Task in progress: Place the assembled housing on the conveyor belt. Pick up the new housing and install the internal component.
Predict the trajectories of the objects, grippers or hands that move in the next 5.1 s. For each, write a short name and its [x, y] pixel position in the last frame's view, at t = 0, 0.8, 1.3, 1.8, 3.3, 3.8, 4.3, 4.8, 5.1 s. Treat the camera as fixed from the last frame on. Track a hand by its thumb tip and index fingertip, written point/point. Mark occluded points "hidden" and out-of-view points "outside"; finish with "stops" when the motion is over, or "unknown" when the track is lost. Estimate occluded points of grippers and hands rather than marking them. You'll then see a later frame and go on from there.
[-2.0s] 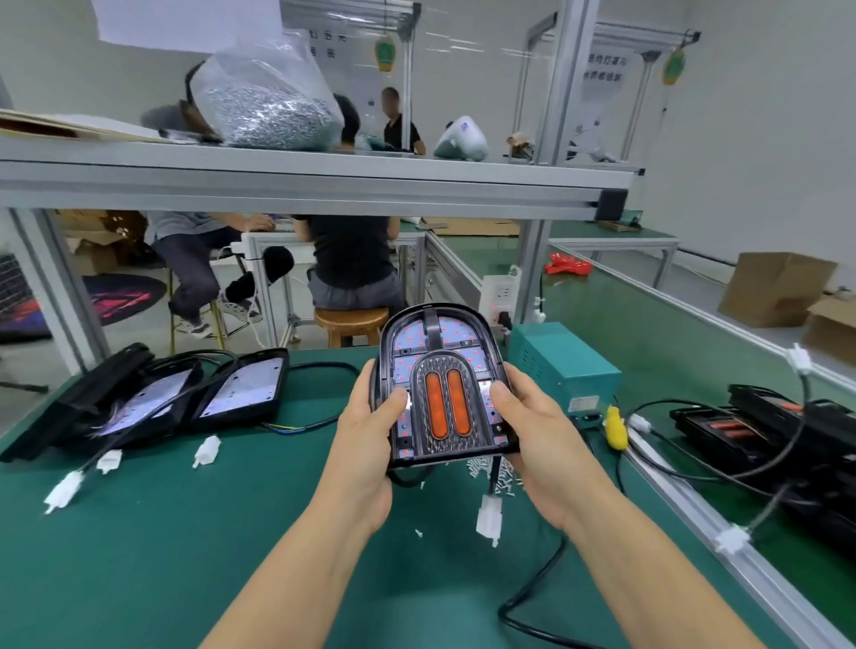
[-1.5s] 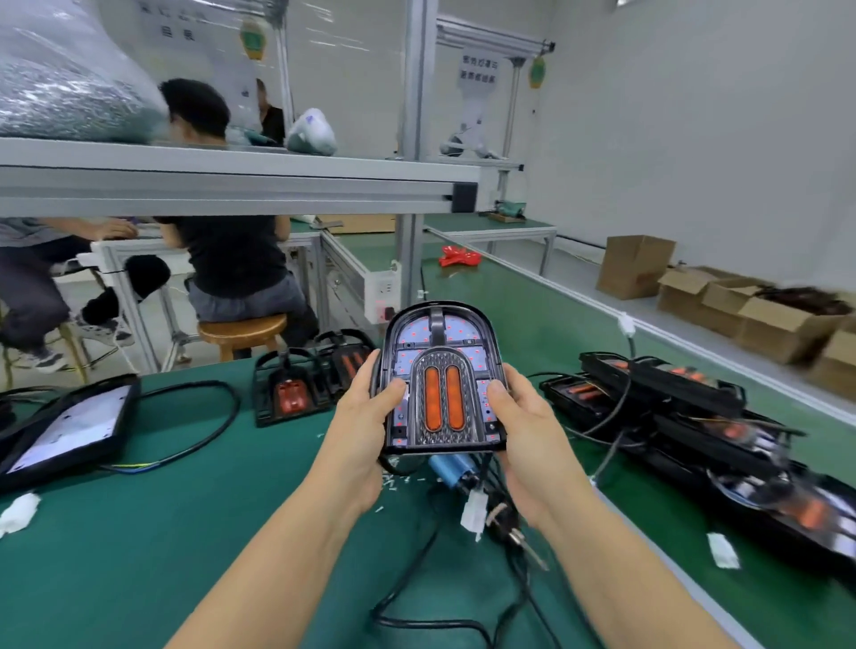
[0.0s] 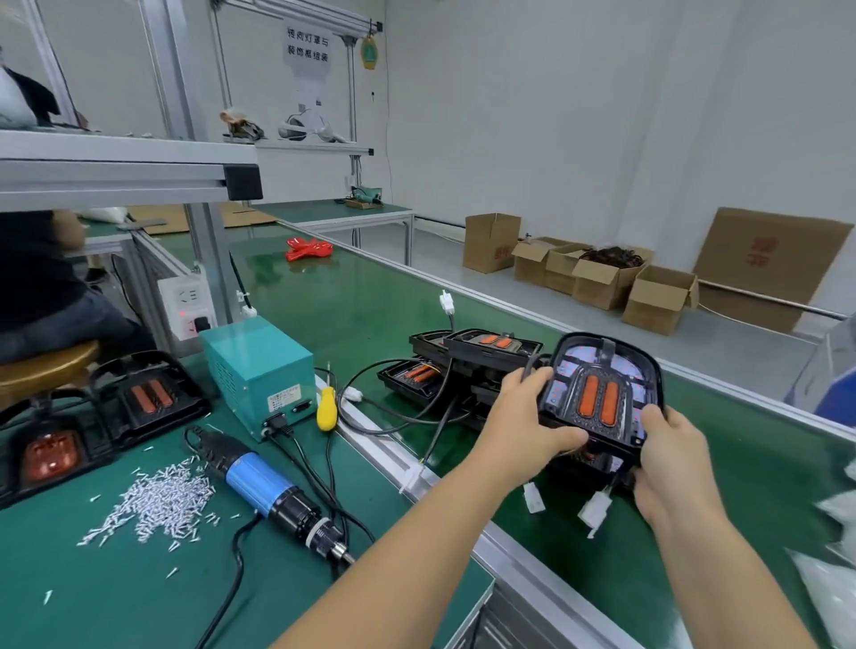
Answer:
assembled black lamp housing with orange strips: [602, 397] [607, 409] [587, 405] [630, 446] hidden hidden hidden hidden hidden
left hand: [585, 433]/[550, 365] [601, 430]/[583, 374] [566, 449]/[561, 385] [414, 437]/[427, 381] outside outside outside unknown
right hand: [644, 413]/[625, 404] [636, 406]/[643, 395] [600, 405]/[605, 397] [535, 368]/[542, 344] unknown

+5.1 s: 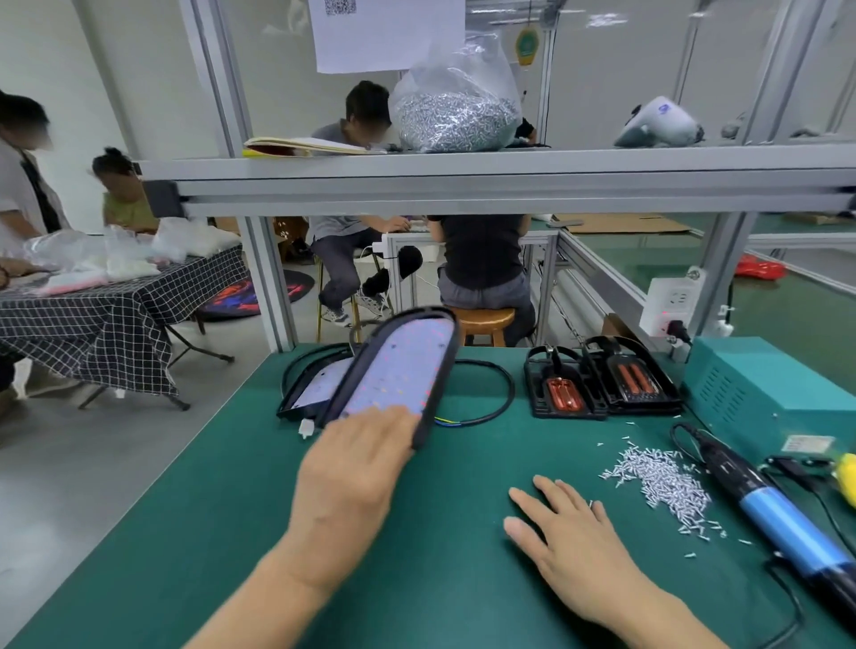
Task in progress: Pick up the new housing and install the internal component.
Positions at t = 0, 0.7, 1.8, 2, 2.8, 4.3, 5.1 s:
black housing with white LED board and cable: [395, 376] [498, 498] [469, 515] [449, 521] [511, 521] [497, 520] [505, 526]
black inner frame with two orange strips: [562, 385] [562, 385] [562, 385] [562, 385] [562, 385] [525, 408] [517, 497]
left hand: [395, 435]/[401, 412] [471, 490]/[461, 455] [429, 525]/[390, 476] [416, 536]/[384, 495] [473, 511]/[436, 469] [444, 500]/[423, 484] [443, 463]/[461, 458]
right hand: [508, 515]/[509, 480] [524, 487]/[521, 497] [557, 485]/[546, 469] [527, 507]/[512, 487] [616, 463]/[576, 445] [538, 476]/[532, 444] [512, 569]/[512, 536]

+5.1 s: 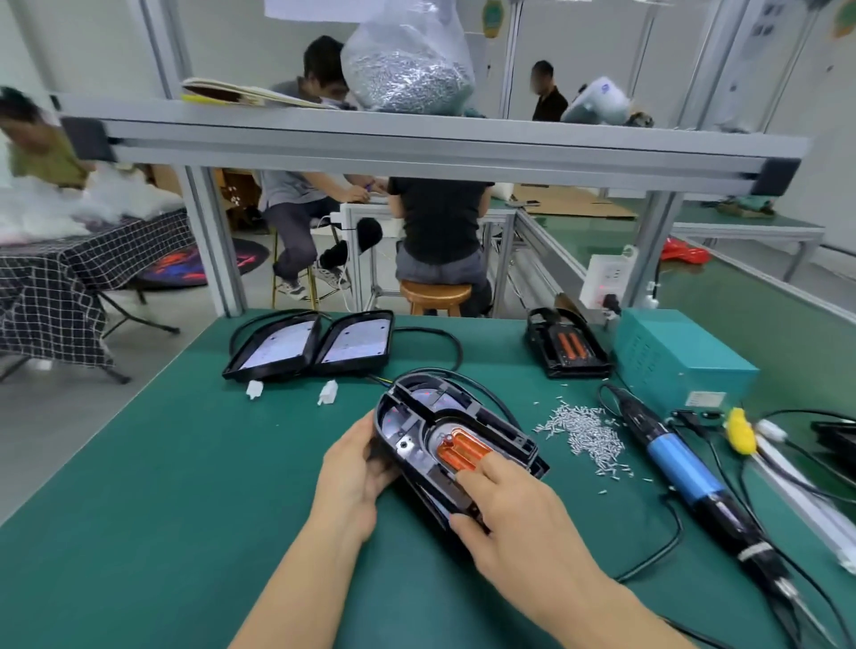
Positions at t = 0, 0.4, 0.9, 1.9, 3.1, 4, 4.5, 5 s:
black inner frame with two orange strips: [455, 444] [457, 452] [458, 446] [447, 449] [444, 395] [450, 457] [453, 457] [477, 466]
left hand: [388, 416]/[405, 412] [381, 409]/[402, 414] [379, 414]/[400, 418] [376, 406]/[412, 407] [370, 405]/[393, 406] [378, 420]/[383, 401] [366, 443]/[373, 413] [480, 402]/[487, 389]
right hand: [445, 504]/[448, 477] [445, 507]/[455, 489] [459, 567]/[472, 540] [431, 480]/[451, 483] [490, 372]/[468, 390] [486, 424]/[484, 413] [465, 424]/[486, 445] [665, 432]/[689, 439]

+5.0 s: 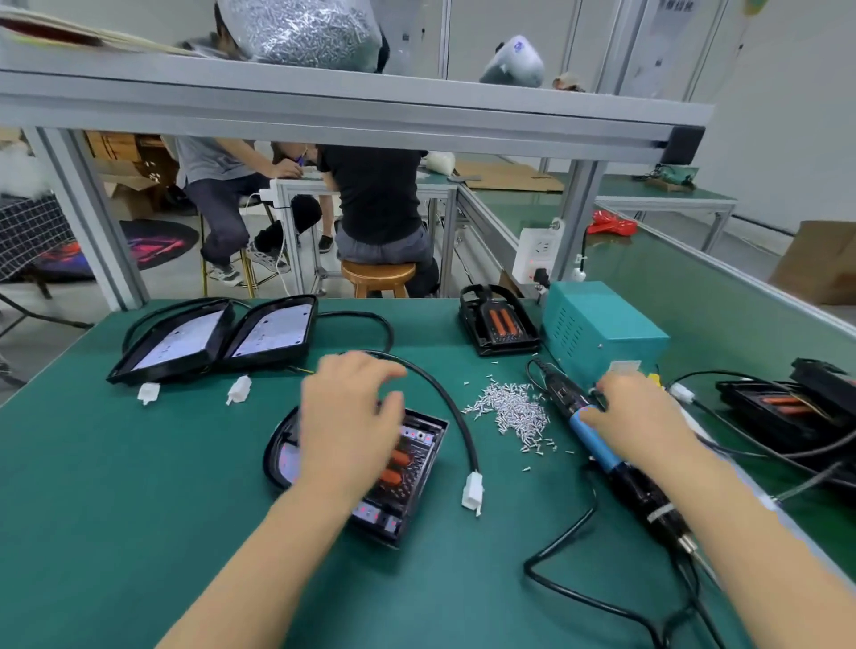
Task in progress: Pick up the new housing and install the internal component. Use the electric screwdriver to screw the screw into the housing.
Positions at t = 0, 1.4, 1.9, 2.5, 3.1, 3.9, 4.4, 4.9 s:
black housing with white LED board and cable: [358, 468] [358, 468] [358, 468] [358, 468] [358, 468] [358, 468] [370, 466] [387, 470]
black inner frame with two orange strips: [388, 467] [388, 467] [388, 467] [388, 467] [388, 467] [388, 467] [371, 459] [385, 462]
blue and black electric screwdriver: [601, 442] [664, 366] [706, 345] [602, 308] [532, 302] [532, 320] [493, 316] [411, 306]
small silver screw: hidden hidden hidden [414, 410] [394, 412] [394, 419] [382, 412] [343, 414]
left hand: [393, 390]/[403, 375] [518, 451]/[523, 443] [525, 433]/[537, 438] [411, 419]/[407, 404] [393, 427]/[395, 414] [401, 430]/[391, 399] [304, 412]/[298, 441] [329, 407]/[337, 419]
right hand: [585, 404]/[607, 409] [613, 352]/[609, 370] [668, 304]/[653, 308] [587, 268]/[594, 249] [529, 267]/[544, 244] [528, 289]/[540, 265] [493, 288]/[509, 263] [419, 289]/[435, 262]

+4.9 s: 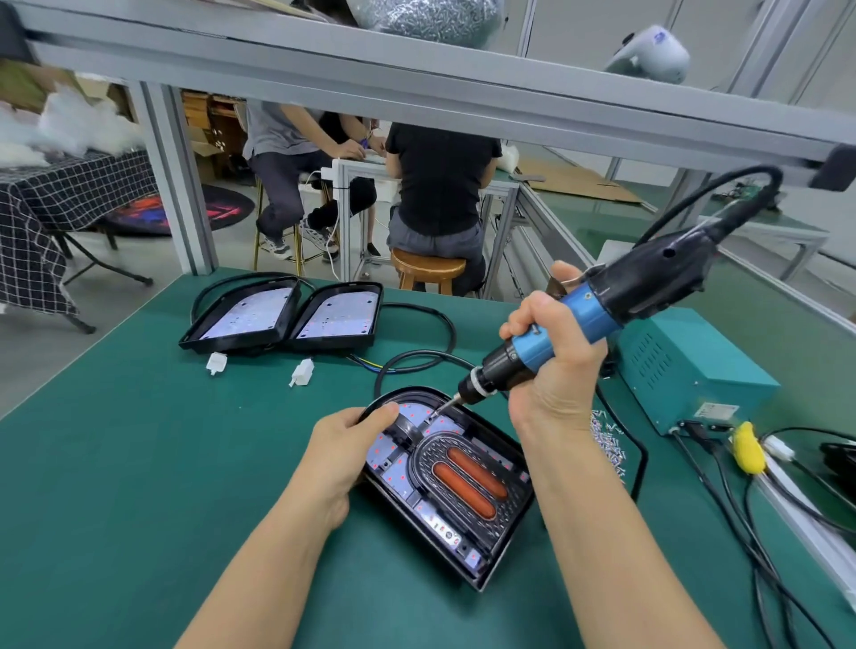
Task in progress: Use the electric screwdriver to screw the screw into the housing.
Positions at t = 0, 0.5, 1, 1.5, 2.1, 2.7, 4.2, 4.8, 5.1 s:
black inner frame with two orange strips: [457, 479] [456, 476] [457, 475] [461, 473] [457, 477] [454, 474] [502, 497] stops
blue and black electric screwdriver: [562, 328] [544, 326] [526, 328] [523, 322] [507, 330] [627, 315] [729, 401] [830, 388] [808, 367]
left hand: [398, 407]/[403, 421] [399, 404]/[407, 414] [402, 406]/[410, 414] [403, 402]/[407, 415] [405, 401]/[407, 416] [390, 406]/[390, 418] [682, 407]/[688, 423] [524, 409]/[527, 397] [517, 413]/[522, 400]
right hand: [525, 299]/[547, 272] [507, 300]/[526, 271] [485, 310]/[500, 275] [481, 302]/[506, 279] [465, 332]/[486, 303] [588, 283]/[616, 260] [769, 356]/[714, 372] [822, 322]/[847, 327] [799, 311]/[817, 300]

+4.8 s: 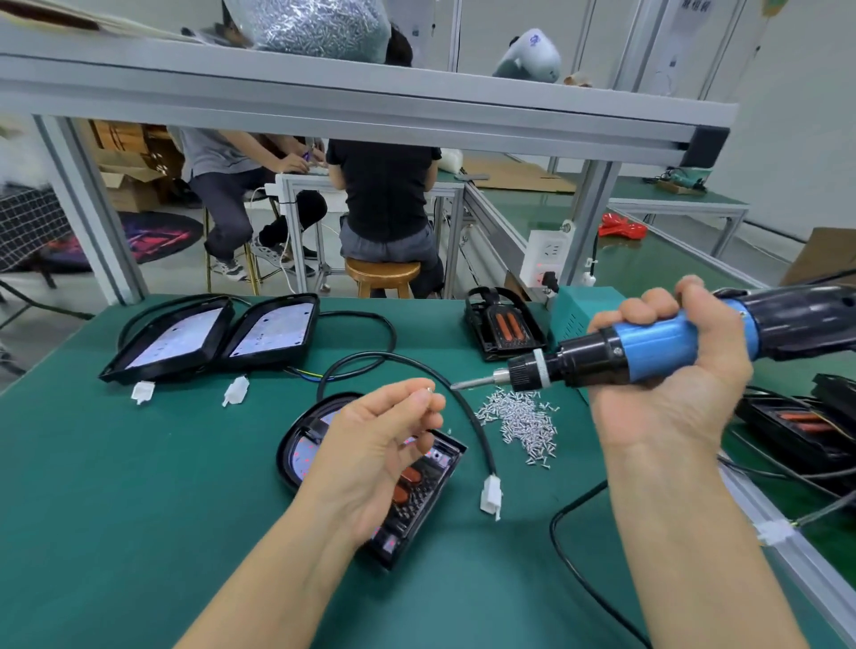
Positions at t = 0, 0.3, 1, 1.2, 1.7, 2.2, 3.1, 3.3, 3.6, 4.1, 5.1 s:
black housing with white LED board and cable: [374, 475] [374, 475] [374, 475] [374, 475] [374, 475] [374, 475] [394, 476] [403, 471] [392, 476] stops
black inner frame with two orange strips: [407, 484] [407, 484] [407, 484] [407, 484] [407, 484] [407, 484] [392, 473] [403, 467] [392, 472] [395, 471] [399, 464]
blue and black electric screwdriver: [679, 344] [648, 327] [630, 323] [626, 326] [619, 330] [605, 335] [541, 356] [512, 351] [574, 353] [594, 375] [548, 369]
small silver screw: [433, 389] [424, 393] [415, 393] [415, 392] [418, 402] [410, 403] [369, 446] [348, 451] [410, 440] [448, 457] [444, 457]
left hand: [431, 398]/[435, 386] [420, 402]/[429, 389] [414, 403]/[424, 391] [412, 402]/[422, 389] [416, 411]/[424, 399] [414, 409]/[417, 398] [327, 409]/[316, 431] [333, 446]/[337, 440] [321, 452]/[326, 442] [373, 452]/[323, 407] [376, 447]/[343, 415]
right hand: [668, 286]/[684, 288] [635, 278]/[649, 267] [610, 278]/[626, 261] [607, 282]/[623, 265] [596, 295]/[609, 270] [578, 302]/[598, 279] [514, 327]/[529, 297] [481, 325]/[498, 297] [543, 326]/[556, 296] [562, 350]/[580, 323] [506, 354]/[530, 339]

